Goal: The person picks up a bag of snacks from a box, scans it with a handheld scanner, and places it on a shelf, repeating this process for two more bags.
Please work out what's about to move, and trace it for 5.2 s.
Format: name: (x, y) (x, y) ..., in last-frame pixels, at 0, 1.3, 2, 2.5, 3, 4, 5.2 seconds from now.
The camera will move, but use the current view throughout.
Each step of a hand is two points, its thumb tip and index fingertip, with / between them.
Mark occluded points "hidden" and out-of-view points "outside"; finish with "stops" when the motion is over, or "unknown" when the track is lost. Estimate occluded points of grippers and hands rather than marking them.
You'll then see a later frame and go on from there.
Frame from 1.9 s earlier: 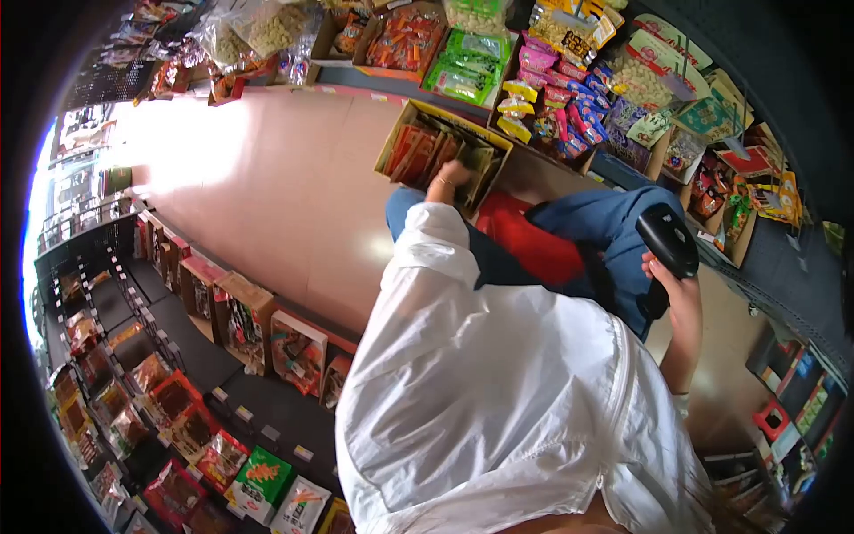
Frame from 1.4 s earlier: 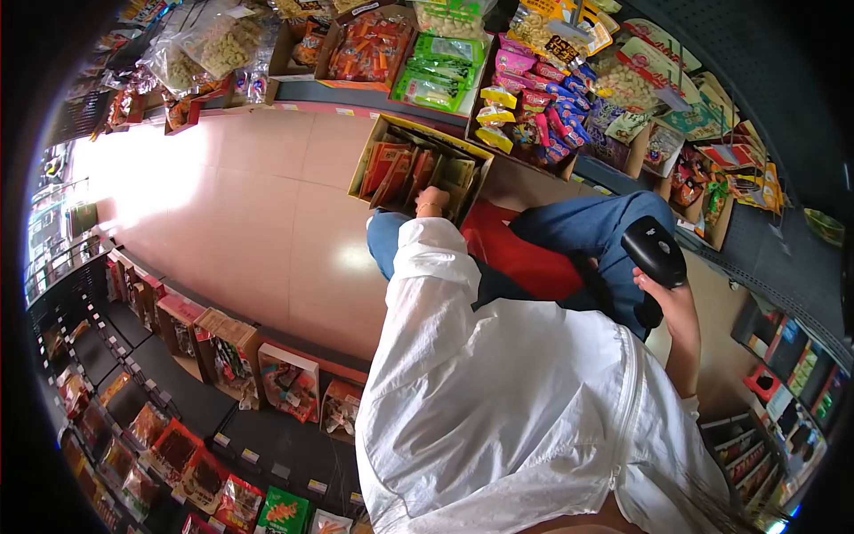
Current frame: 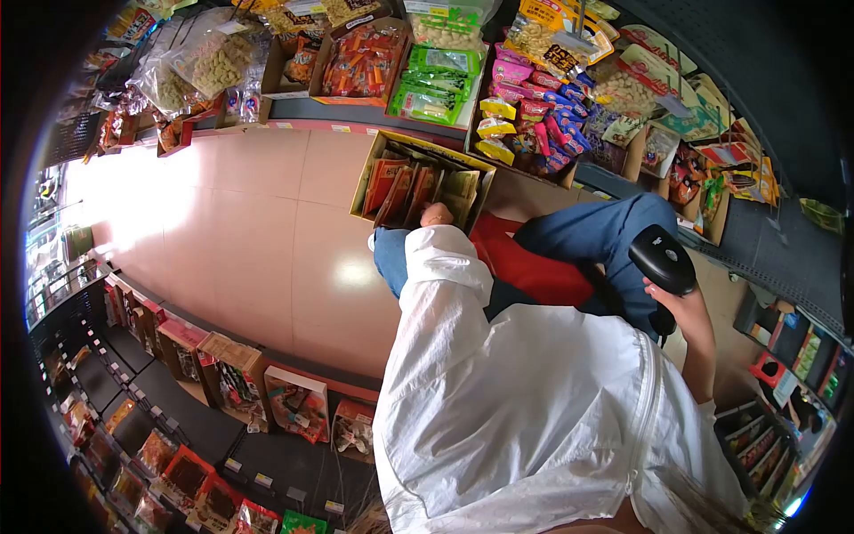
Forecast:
black handheld barcode scanner: (662, 263) (669, 279) (713, 305) (677, 347) (712, 359) (727, 330) (746, 363)
cream and clear bag of seeds: hidden (449, 185) (545, 206) (732, 293) (751, 305) (720, 241) (740, 234)
left hand: (442, 208)/(437, 205) (444, 202)/(441, 201) (517, 201)/(522, 201) (727, 279)/(740, 269) (757, 320)/(769, 301) (682, 269)/(692, 211) (708, 279)/(697, 214)
right hand: (653, 289)/(653, 271) (659, 303)/(660, 285) (702, 327)/(697, 301) (675, 359)/(695, 329) (706, 356)/(745, 330) (712, 336)/(751, 311) (725, 369)/(735, 351)

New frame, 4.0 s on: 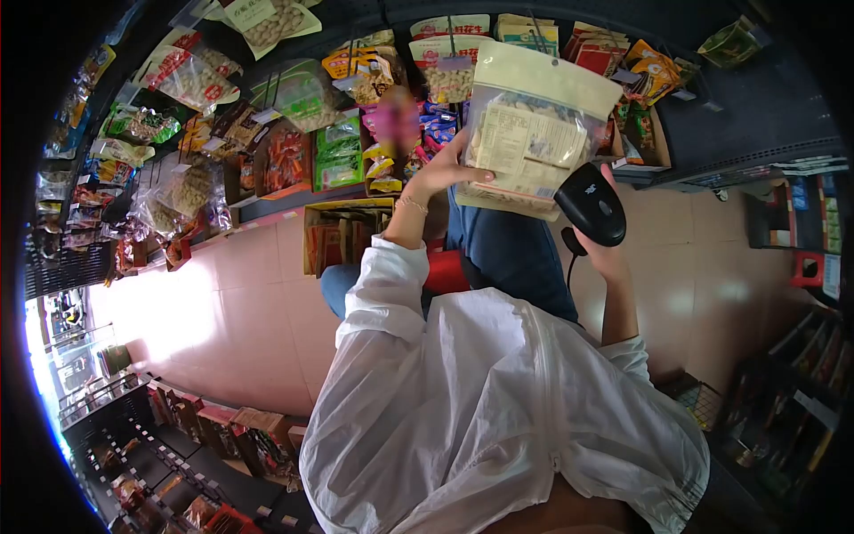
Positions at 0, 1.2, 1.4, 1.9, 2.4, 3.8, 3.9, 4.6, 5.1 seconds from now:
black handheld barcode scanner: (590, 207) (570, 212) (573, 209) (579, 207) (564, 189) (620, 194) (614, 202) (601, 221) (598, 211)
cream and clear bag of seeds: (534, 132) (406, 105) (406, 107) (397, 96) (443, 97) (562, 169) (559, 175) (543, 187) (463, 79)
left hand: (494, 183)/(489, 130) (365, 166)/(363, 133) (368, 165)/(367, 134) (376, 167)/(362, 132) (418, 164)/(389, 125) (559, 137)/(546, 87) (576, 104)/(569, 57) (571, 116)/(574, 109) (445, 39)/(446, 36)
right hand: (571, 225)/(612, 167) (535, 236)/(534, 208) (545, 231)/(538, 204) (549, 231)/(549, 203) (544, 224)/(559, 157) (602, 215)/(610, 187) (594, 225)/(608, 192) (595, 257)/(592, 202) (595, 245)/(595, 212)

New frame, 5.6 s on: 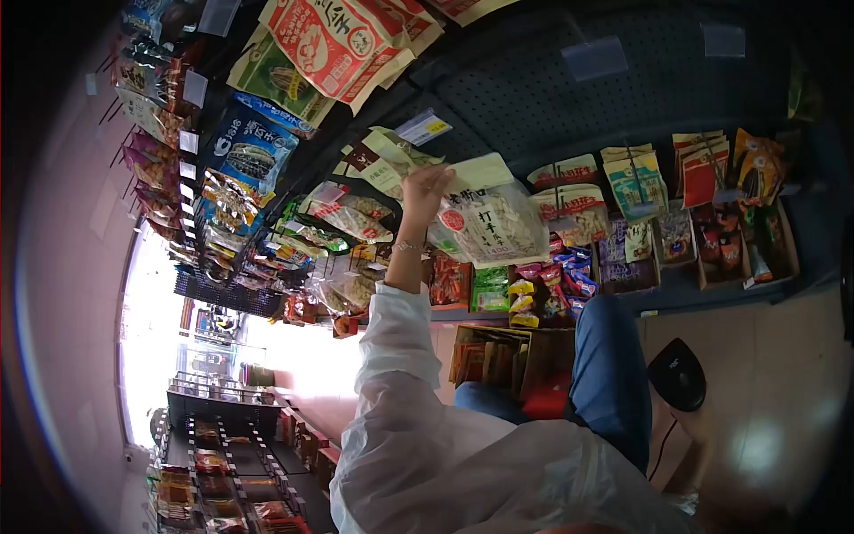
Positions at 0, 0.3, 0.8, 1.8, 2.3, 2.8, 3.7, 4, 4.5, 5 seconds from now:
black handheld barcode scanner: (677, 375) (674, 373) (669, 370) (660, 366) (608, 373) (611, 364) (570, 398) (569, 405) (562, 403) (561, 409)
cream and clear bag of seeds: (488, 214) (479, 196) (490, 159) (492, 167) (482, 129) (489, 134) stops
left hand: (452, 174)/(447, 167) (433, 153)/(429, 147) (417, 129)/(417, 119) (423, 119)/(430, 112) (428, 99)/(422, 96) unknown
right hand: (668, 401)/(685, 373) (666, 397)/(675, 370) (663, 395)/(668, 372) (653, 387)/(660, 367) (611, 398)/(613, 372) (609, 393)/(611, 362) (572, 427)/(574, 397) (570, 434)/(573, 402) stops

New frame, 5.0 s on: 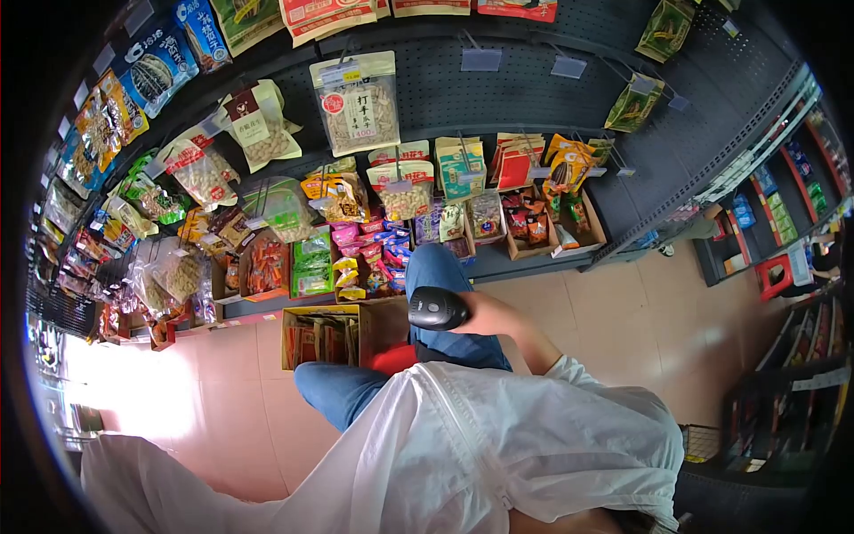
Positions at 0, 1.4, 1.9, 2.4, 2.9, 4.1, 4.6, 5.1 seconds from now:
black handheld barcode scanner: (438, 310) (419, 322) (404, 318) (418, 318) (408, 314) (425, 303) (441, 279) (464, 283)
red and tan bag of sunflower seeds: hidden hidden hidden hidden hidden (303, 320) (361, 260) (421, 310)
left hand: (242, 118)/(271, 94) (171, 162)/(187, 135) (147, 339)/(148, 316) (231, 350)/(238, 347) (286, 351)/(284, 353) (306, 323)/(305, 324) (346, 286)/(351, 271) (391, 303)/(392, 291)
right hand: (452, 333)/(443, 309) (432, 341)/(424, 319) (420, 337)/(413, 322) (426, 334)/(424, 321) (418, 331)/(417, 316) (429, 322)/(432, 305) (429, 286)/(431, 244) (461, 304)/(454, 277)

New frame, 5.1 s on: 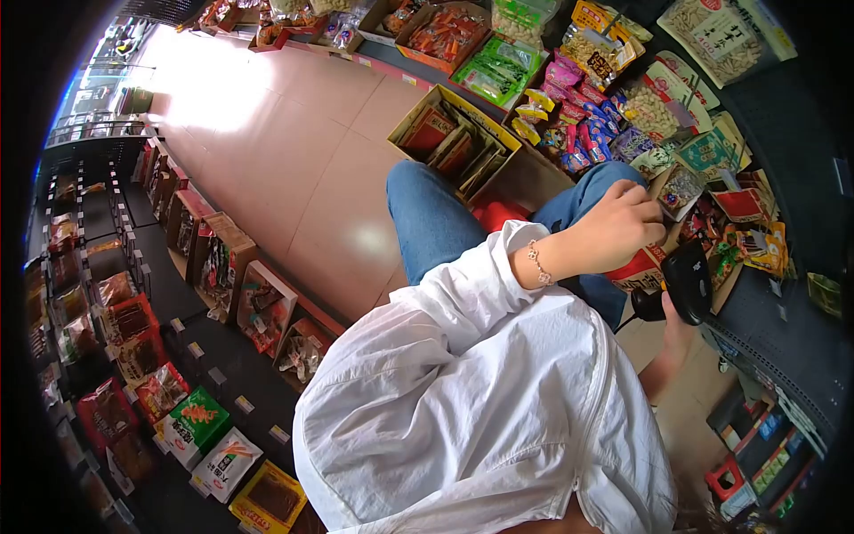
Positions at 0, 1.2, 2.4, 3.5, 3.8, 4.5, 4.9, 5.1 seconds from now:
black handheld barcode scanner: (683, 283) (710, 313) (519, 391) (648, 245) (671, 250) (600, 237) (574, 231) (564, 235)
red and tan bag of sunflower seeds: (640, 267) (592, 111) (400, 64) (464, 73) (502, 106) (484, 97) (490, 102) (480, 102)
left hand: (639, 241)/(654, 235) (568, 110)/(581, 109) (378, 67)/(395, 58) (551, 39)/(580, 40) (569, 70)/(628, 101) (533, 53)/(588, 48) (520, 61)/(582, 52) (522, 58)/(560, 38)
right hand: (662, 294)/(680, 266) (689, 321)/(693, 279) (544, 391)/(488, 335) (619, 286)/(608, 228) (647, 285)/(627, 228) (571, 273)/(573, 236) (542, 268)/(550, 233) (539, 272)/(542, 237)

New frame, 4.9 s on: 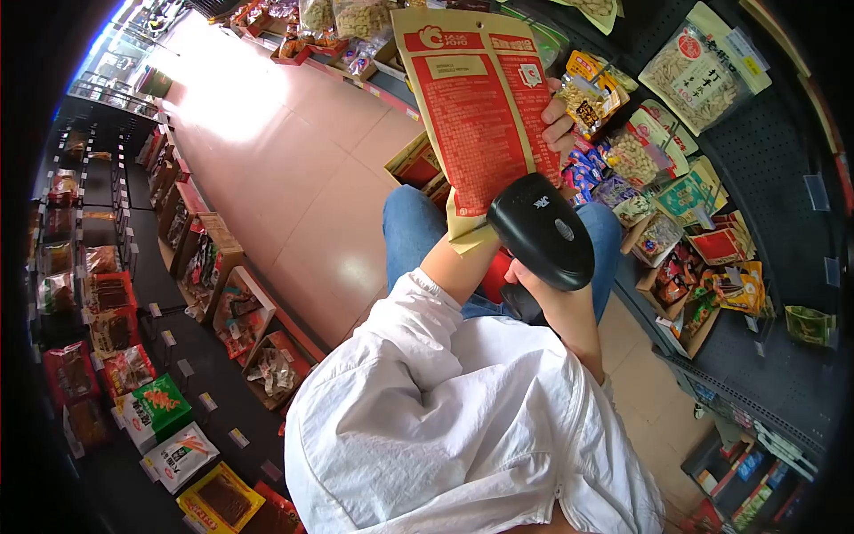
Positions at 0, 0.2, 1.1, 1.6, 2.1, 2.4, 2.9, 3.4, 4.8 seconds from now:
black handheld barcode scanner: (540, 235) (531, 238) (532, 236) (553, 257) (576, 282) (522, 308) (544, 276) (674, 248) (634, 265)
red and tan bag of sunflower seeds: (478, 123) (470, 125) (480, 129) (481, 130) (479, 135) (473, 139) (510, 127) (658, 128) (789, 210)
left hand: (505, 92)/(556, 85) (508, 91)/(540, 74) (507, 101)/(532, 83) (512, 104)/(537, 86) (504, 103)/(537, 88) (507, 98)/(539, 86) (511, 111)/(533, 110) (626, 161)/(610, 111) (774, 217)/(782, 187)

